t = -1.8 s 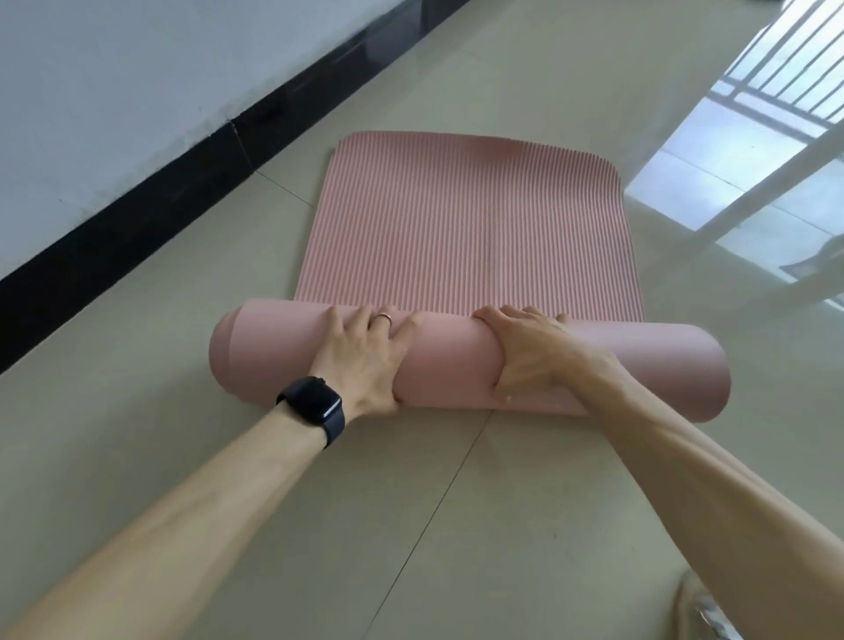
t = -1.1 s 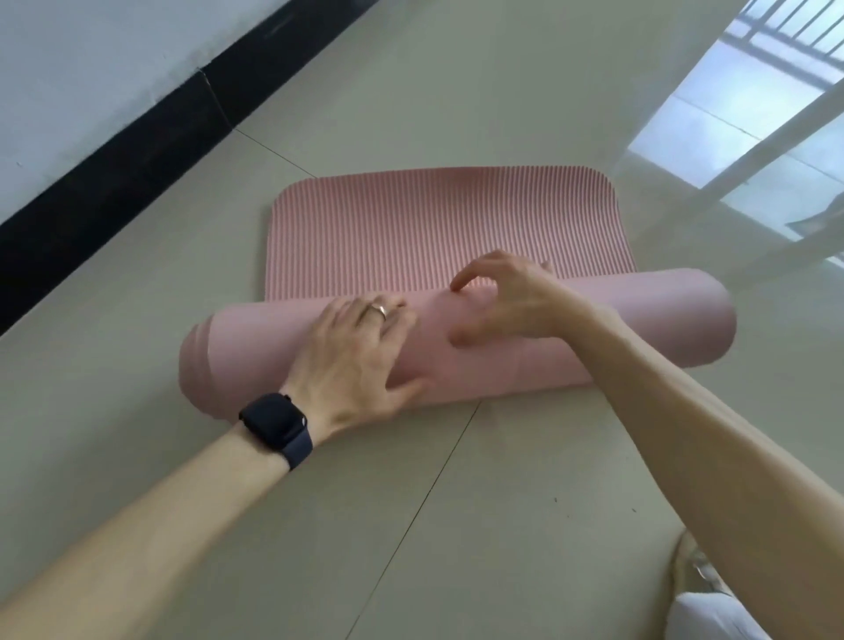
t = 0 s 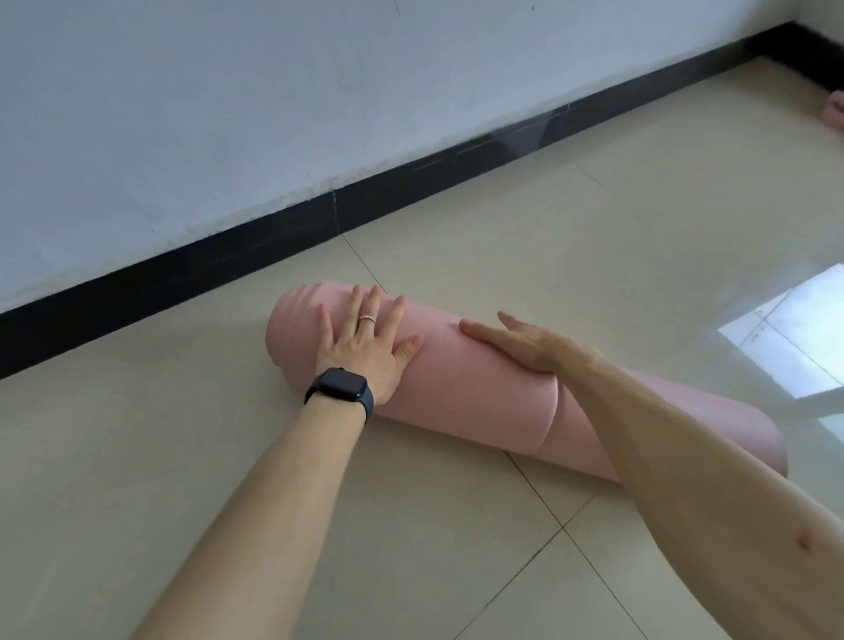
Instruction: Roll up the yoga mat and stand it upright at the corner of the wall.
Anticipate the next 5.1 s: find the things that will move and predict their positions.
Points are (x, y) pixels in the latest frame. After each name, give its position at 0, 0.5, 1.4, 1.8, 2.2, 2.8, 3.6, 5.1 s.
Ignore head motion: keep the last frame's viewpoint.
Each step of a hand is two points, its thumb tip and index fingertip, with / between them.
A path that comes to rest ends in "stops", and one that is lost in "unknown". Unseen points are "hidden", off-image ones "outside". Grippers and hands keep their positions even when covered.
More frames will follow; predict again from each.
pink yoga mat: (508, 389) (528, 434) hidden hidden hidden hidden hidden hidden
left hand: (415, 333)/(398, 293) (393, 411)/(366, 354) unknown
right hand: (464, 321)/(503, 314) (455, 462)/(500, 368) unknown

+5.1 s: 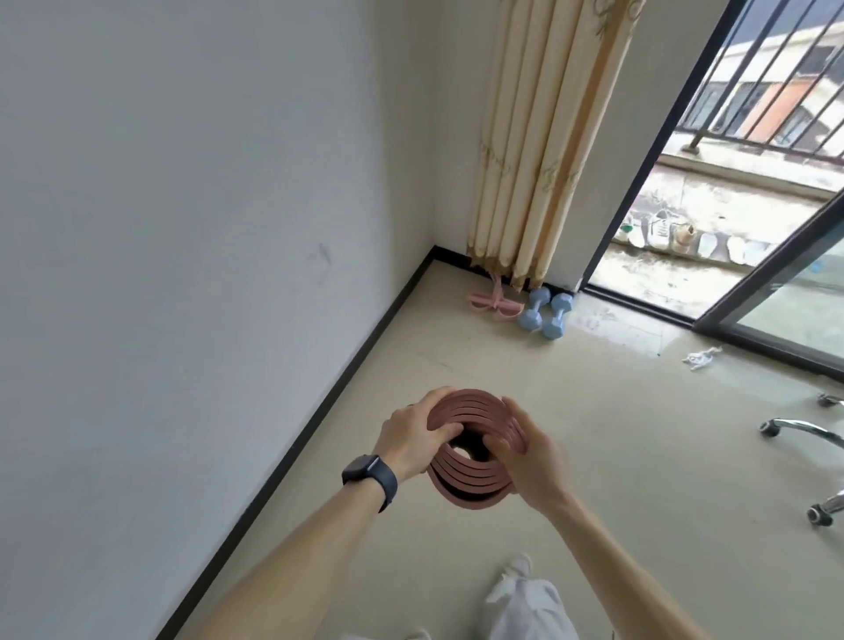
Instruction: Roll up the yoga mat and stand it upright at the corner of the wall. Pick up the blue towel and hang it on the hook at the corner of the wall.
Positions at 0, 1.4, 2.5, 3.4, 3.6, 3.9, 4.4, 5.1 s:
pink yoga mat: (471, 451) (450, 186) (440, 174) (448, 180) (448, 180) hidden hidden hidden
left hand: (461, 422)/(456, 385) (448, 175)/(437, 172) (440, 175)/(431, 168) (381, 168)/(358, 166) (396, 219)/(366, 222) (524, 365)/(487, 392) unknown
right hand: (485, 437)/(502, 396) (456, 175)/(461, 170) (445, 171)/(449, 163) (401, 123)/(387, 127) (405, 156)/(388, 162) (485, 255)/(456, 270) outside unknown

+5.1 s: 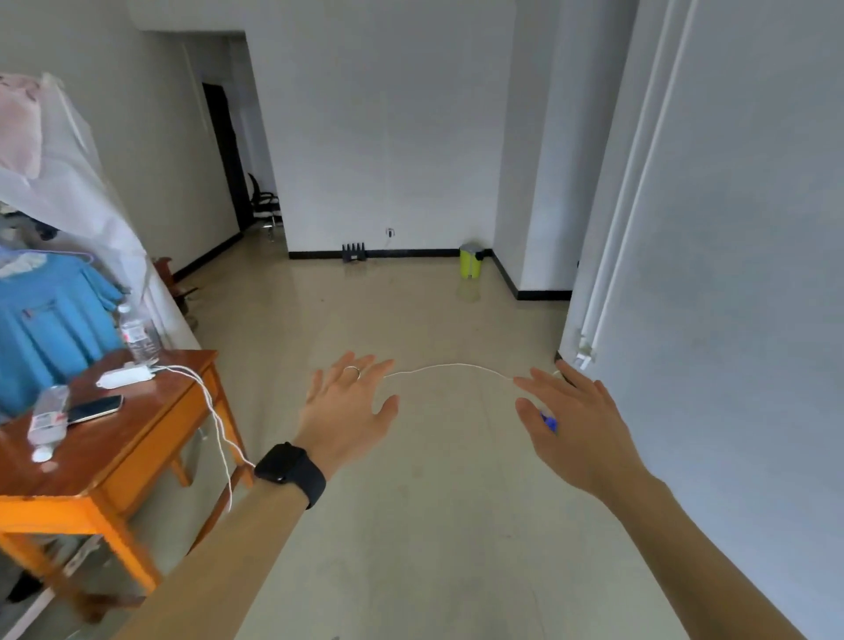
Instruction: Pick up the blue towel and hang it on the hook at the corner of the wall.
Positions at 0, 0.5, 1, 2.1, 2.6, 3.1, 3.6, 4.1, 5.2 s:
blue towel: (550, 424) (550, 424) (550, 424) (550, 424) (550, 424) (550, 424) (523, 418) (550, 333) (497, 285)
left hand: (393, 392)/(391, 357) (428, 308)/(430, 294) (454, 300)/(456, 293) (520, 319)/(525, 322) (524, 365)/(530, 369) (521, 413)/(532, 406) (519, 397)/(521, 400) (545, 325)/(554, 331) (542, 264)/(541, 266)
right hand: (522, 398)/(513, 378) (508, 305)/(507, 307) (509, 301)/(510, 298) (539, 334)/(545, 339) (542, 378)/(550, 386) (537, 418)/(552, 426) (522, 418)/(526, 422) (550, 332)/(554, 330) (496, 272)/(496, 271)

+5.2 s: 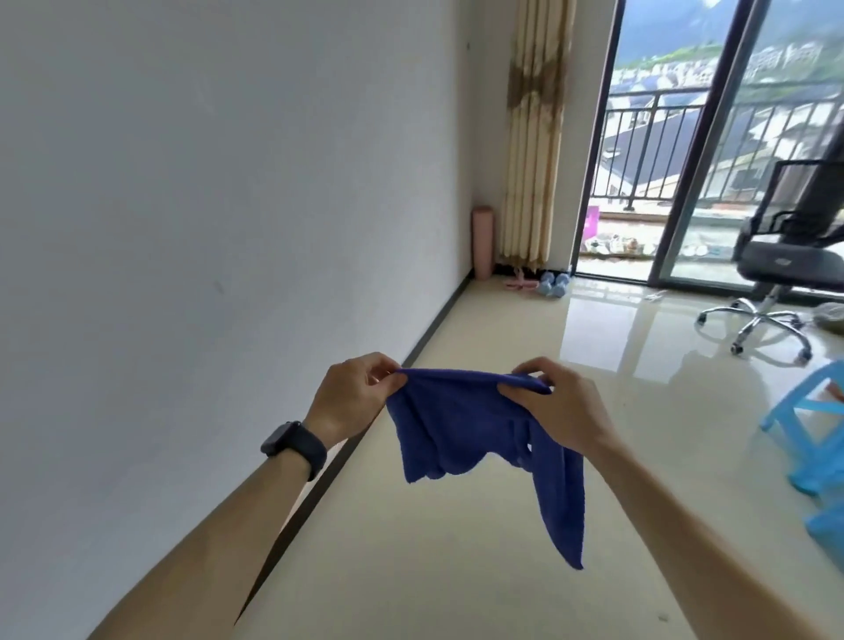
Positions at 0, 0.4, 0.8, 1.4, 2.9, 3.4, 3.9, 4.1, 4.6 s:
blue towel: (485, 429) (531, 393) (491, 328) (548, 259) (536, 164) (494, 143) (472, 123) (470, 118) (467, 99)
left hand: (401, 373)/(403, 376) (448, 306)/(448, 309) (441, 294)/(447, 288) (541, 225)/(542, 227) (499, 156)/(495, 158) (474, 125)/(471, 125) (466, 97)/(465, 98) (462, 90)/(464, 88) (470, 69)/(467, 70)
right hand: (507, 382)/(510, 376) (536, 335)/(542, 336) (525, 290)/(519, 282) (566, 238)/(565, 239) (534, 145)/(533, 147) (490, 119)/(489, 119) (473, 102)/(473, 102) (470, 90)/(469, 88) (474, 71)/(472, 74)

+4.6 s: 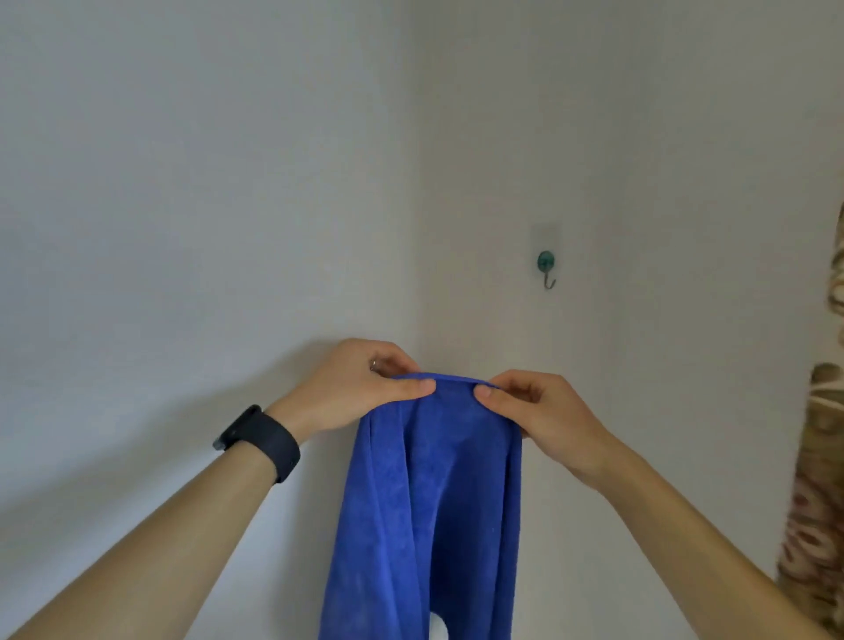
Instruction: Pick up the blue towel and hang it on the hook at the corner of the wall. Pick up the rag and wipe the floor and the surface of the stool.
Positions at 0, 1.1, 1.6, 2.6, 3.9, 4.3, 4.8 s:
blue towel: (429, 508) (546, 456) (547, 444) hidden hidden hidden hidden
left hand: (436, 384)/(425, 382) (548, 377)/(538, 338) outside unknown
right hand: (477, 387)/(473, 402) (567, 362)/(575, 334) outside unknown

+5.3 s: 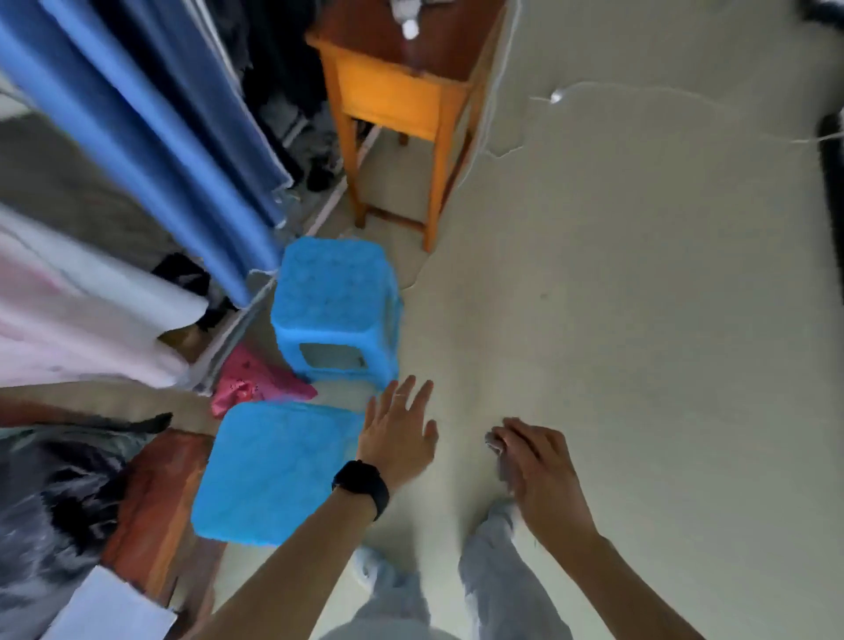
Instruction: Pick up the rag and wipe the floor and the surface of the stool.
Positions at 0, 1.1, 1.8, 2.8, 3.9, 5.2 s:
small grey rag: (498, 451) outside outside (755, 615) outside outside
left hand: (432, 416)/(427, 373) outside outside (777, 597)/(791, 618) outside outside
right hand: (508, 453)/(499, 434) outside outside outside outside outside

